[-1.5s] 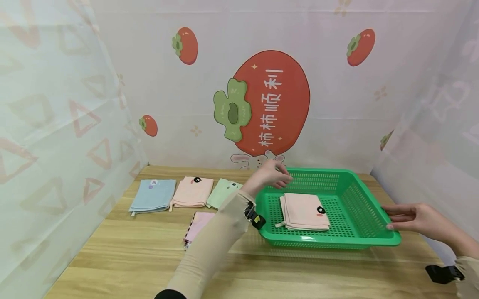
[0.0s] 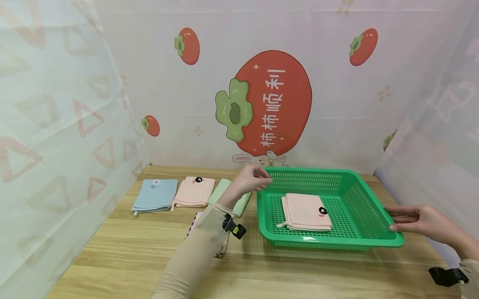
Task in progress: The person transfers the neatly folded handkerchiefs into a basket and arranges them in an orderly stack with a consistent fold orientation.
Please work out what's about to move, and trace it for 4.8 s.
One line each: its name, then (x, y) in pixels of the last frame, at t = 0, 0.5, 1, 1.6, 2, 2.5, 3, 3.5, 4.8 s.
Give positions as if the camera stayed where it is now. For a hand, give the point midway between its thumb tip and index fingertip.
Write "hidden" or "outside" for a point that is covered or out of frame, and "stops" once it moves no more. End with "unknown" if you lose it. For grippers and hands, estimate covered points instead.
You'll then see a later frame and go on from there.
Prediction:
pink handkerchief with checkered trim: (198, 218) (198, 218) (198, 218) (198, 218) (198, 218) (198, 218) (198, 218) (198, 218) (207, 232)
left hand: (271, 181) (260, 185) (248, 191) (232, 197) (223, 200) (211, 205) (200, 211) (197, 214) (198, 221)

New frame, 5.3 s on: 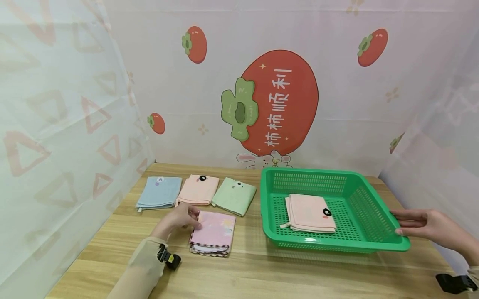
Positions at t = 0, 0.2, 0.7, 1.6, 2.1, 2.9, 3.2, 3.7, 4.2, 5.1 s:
pink handkerchief with checkered trim: (213, 233) (213, 232) (213, 232) (213, 230) (213, 228) (213, 225) (213, 225) (214, 223) (213, 221) (215, 217)
left hand: (199, 225) (198, 227) (197, 227) (201, 221) (202, 219) (203, 214) (203, 214) (204, 212) (204, 209) (206, 206)

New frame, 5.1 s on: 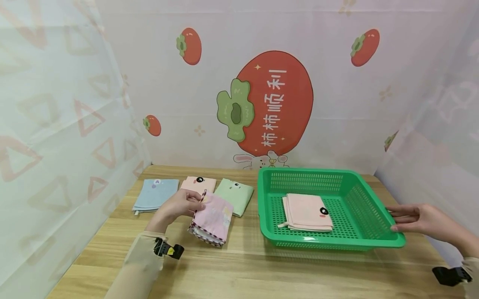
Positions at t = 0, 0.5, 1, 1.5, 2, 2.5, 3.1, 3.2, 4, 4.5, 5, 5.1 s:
pink handkerchief with checkered trim: (213, 218) (213, 215) (215, 211) (217, 205) (220, 200) (224, 196) (228, 191) (229, 190) (238, 185) (244, 181) (250, 178) (251, 178)
left hand: (203, 207) (204, 204) (205, 200) (208, 193) (211, 187) (214, 184) (218, 180) (219, 179) (228, 172) (234, 169) (240, 166) (242, 166)

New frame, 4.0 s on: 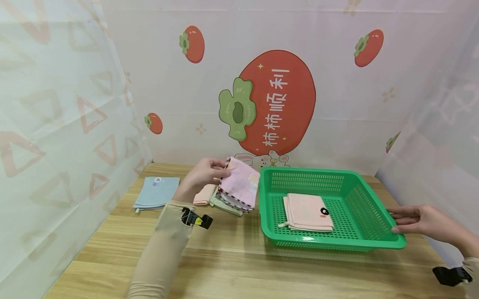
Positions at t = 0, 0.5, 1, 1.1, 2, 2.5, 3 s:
pink handkerchief with checkered trim: (239, 184) (245, 180) (252, 177) (253, 177) (265, 178) (268, 178) (275, 178)
left hand: (229, 171) (235, 168) (242, 166) (244, 166) (257, 166) (262, 166) (268, 166)

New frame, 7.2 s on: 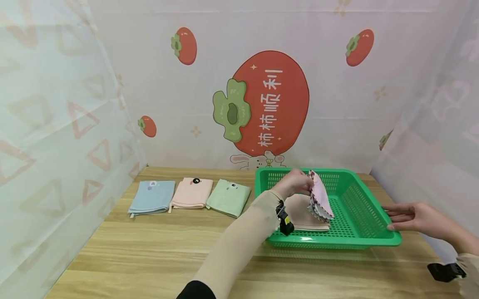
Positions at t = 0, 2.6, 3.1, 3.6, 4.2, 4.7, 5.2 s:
pink handkerchief with checkered trim: (320, 196) (306, 207) stops
left hand: (316, 187) (295, 184) (296, 184) (297, 187) (294, 183) (288, 181) (280, 180)

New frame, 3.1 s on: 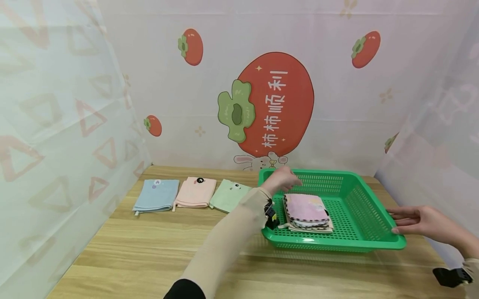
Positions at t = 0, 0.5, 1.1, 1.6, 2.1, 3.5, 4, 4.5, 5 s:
left hand: (299, 185) (300, 188) (298, 184) (291, 182) (284, 181) (258, 179) (249, 180) (238, 180) (229, 184)

